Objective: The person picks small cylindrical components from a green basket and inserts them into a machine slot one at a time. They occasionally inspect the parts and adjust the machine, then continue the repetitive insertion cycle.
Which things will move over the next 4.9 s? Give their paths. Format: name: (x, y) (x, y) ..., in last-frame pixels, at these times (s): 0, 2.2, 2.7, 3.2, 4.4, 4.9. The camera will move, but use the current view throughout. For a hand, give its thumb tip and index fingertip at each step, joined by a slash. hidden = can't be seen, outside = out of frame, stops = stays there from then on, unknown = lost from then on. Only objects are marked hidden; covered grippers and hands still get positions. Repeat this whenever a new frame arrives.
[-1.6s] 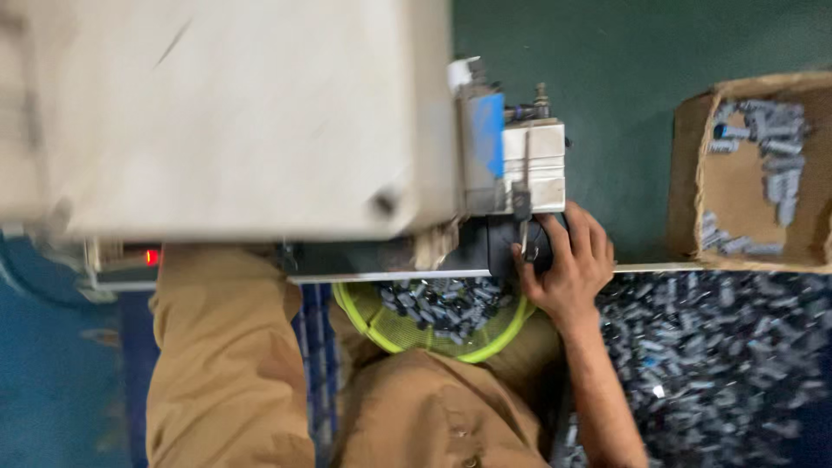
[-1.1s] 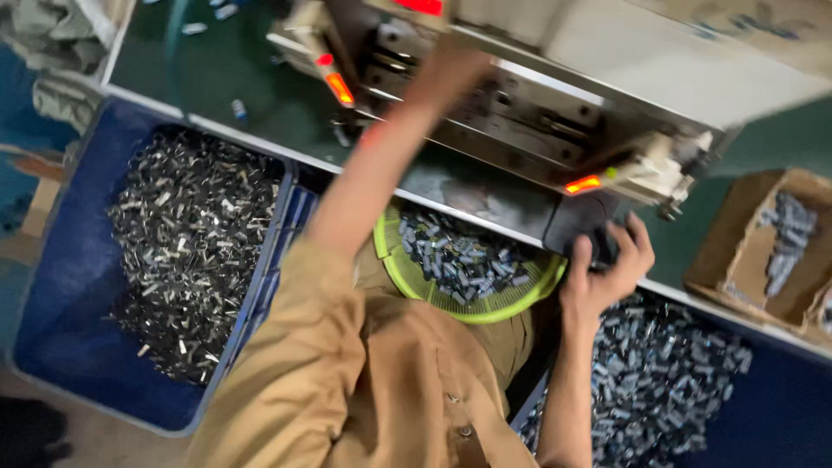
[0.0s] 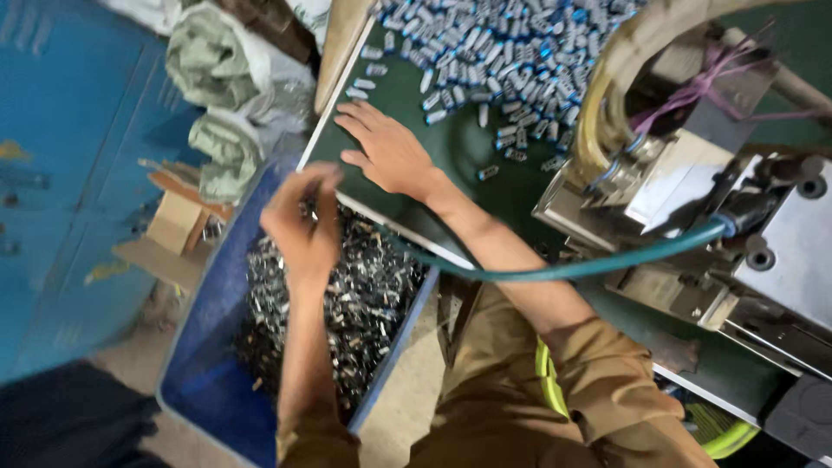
pile of grey and blue lock cylinders: (501, 58) (455, 21) (429, 32) (407, 45) (421, 84) hidden
left hand: (334, 182)/(335, 172) (660, 97)/(683, 60) (561, 73)/(586, 21) (514, 57)/(538, 27) (358, 90)/(331, 57) unknown
right hand: (352, 161)/(341, 121) (331, 97)/(358, 45) (334, 111)/(360, 60) (336, 88)/(350, 47) (394, 214)/(431, 155) (593, 439)/(601, 437)

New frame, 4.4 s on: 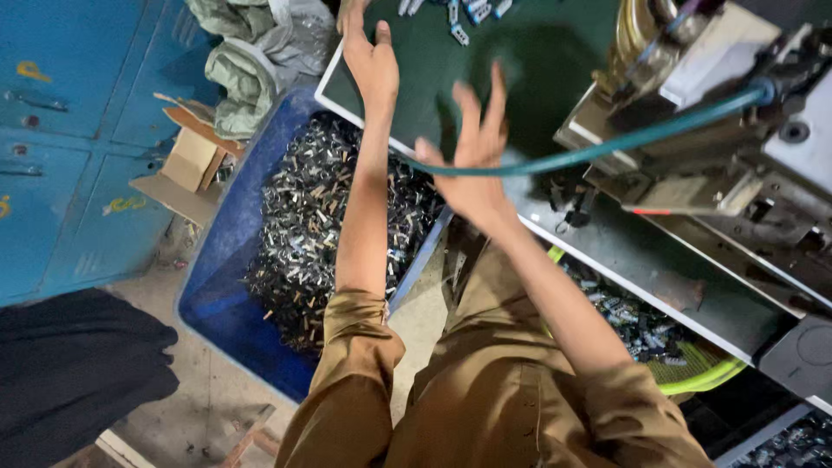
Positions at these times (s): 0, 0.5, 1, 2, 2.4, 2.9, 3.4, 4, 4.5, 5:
green plastic basket of parts: (634, 328) (634, 328) (622, 336) (629, 331) (637, 352) stops
black-headed keys on ring: hidden hidden hidden hidden hidden hidden (620, 370) (587, 372) hidden hidden
right hand: (421, 141)/(464, 79) (595, 376)/(603, 374) (607, 369)/(632, 376) (619, 349)/(648, 358) (607, 383)/(633, 379) (603, 358)/(630, 351) (646, 382)/(675, 391) (645, 366)/(658, 361) unknown

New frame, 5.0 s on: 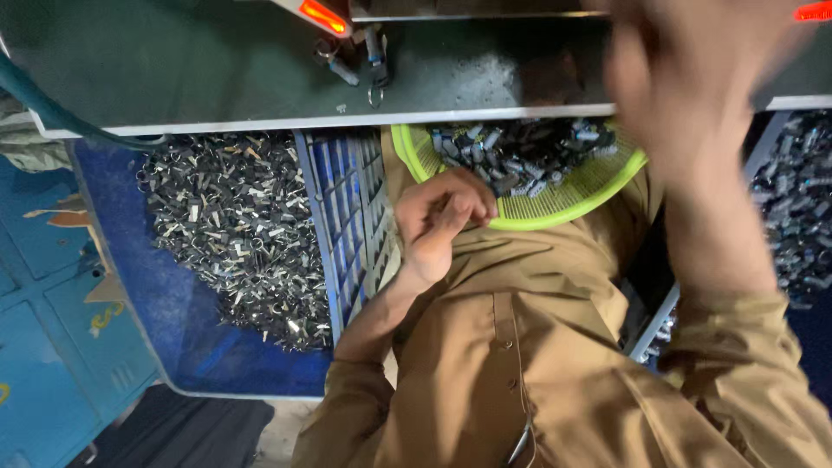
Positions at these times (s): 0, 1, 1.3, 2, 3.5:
left hand: (462, 199)/(478, 211) (470, 233)/(483, 215) (445, 233)/(442, 201) (496, 161)/(498, 159) (455, 192)/(472, 209)

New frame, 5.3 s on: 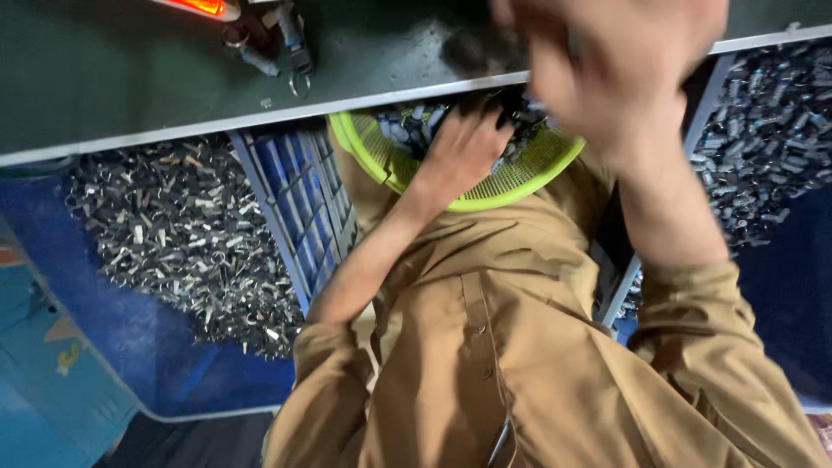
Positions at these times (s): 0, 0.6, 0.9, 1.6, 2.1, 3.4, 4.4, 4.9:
grey lock cylinder with blue cap: hidden hidden hidden (502, 138) (511, 163) hidden hidden hidden
grey lock cylinder with blue cap: hidden hidden hidden hidden hidden (448, 149) (463, 144) (518, 88)
bunch of black-headed keys: hidden hidden hidden (452, 166) (477, 160) (423, 167) (428, 170) (434, 185)
left hand: (487, 136)/(504, 122) (462, 150)/(472, 136) (472, 140)/(484, 115) (450, 176)/(456, 142) (491, 167)/(489, 144) (434, 159)/(422, 148) (452, 168)/(442, 155) (424, 183)/(433, 162)

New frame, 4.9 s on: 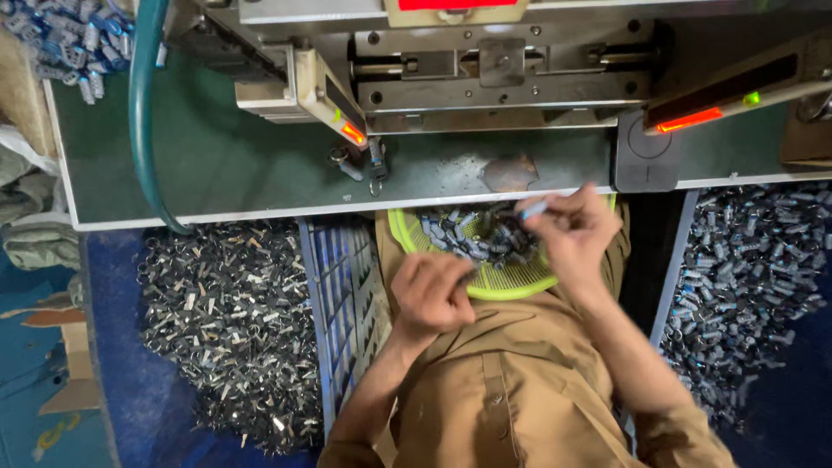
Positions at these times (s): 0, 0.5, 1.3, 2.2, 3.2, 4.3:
grey lock cylinder with blue cap: (533, 209) (502, 72) hidden hidden hidden hidden
bunch of black-headed keys: (465, 276) (434, 244) (458, 257) (457, 257) (457, 278) (428, 271)
left hand: (457, 274)/(466, 257) (419, 240)/(438, 237) (481, 261)/(469, 240) (460, 267)/(450, 262) (480, 268)/(470, 266) (456, 273)/(445, 262)
right hand: (525, 209)/(548, 206) (544, 92)/(525, 93) (494, 248)/(508, 240) (557, 106)/(546, 103) (492, 254)/(507, 249) (572, 150)/(571, 148)

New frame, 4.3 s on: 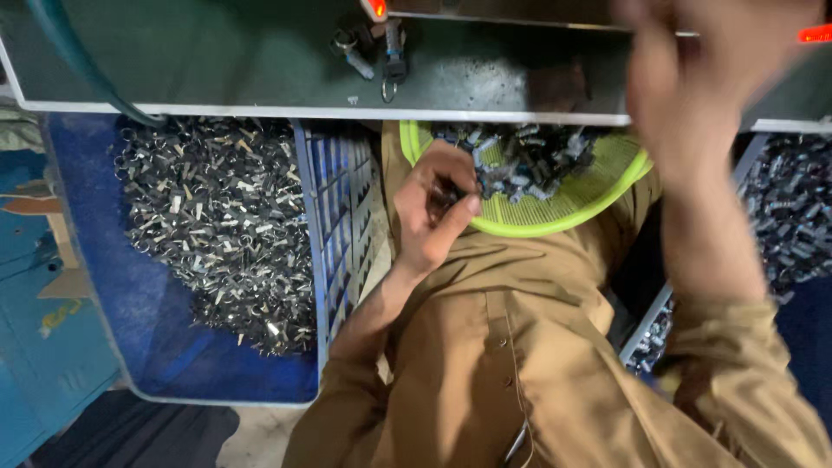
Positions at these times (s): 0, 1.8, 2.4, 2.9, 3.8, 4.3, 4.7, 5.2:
grey lock cylinder with blue cap: hidden hidden (547, 189) (583, 156) hidden hidden hidden hidden
grey lock cylinder: hidden hidden hidden hidden (586, 177) (773, 159) hidden hidden
black-headed keys on ring: hidden hidden (514, 190) (488, 199) (466, 208) (454, 227) (453, 237) (453, 241)
left hand: (477, 200)/(466, 186) (493, 152)/(495, 151) (516, 202)/(510, 181) (497, 207)/(493, 197) (502, 205)/(495, 195) (487, 224)/(481, 218) (487, 233)/(478, 227) (488, 234)/(484, 231)

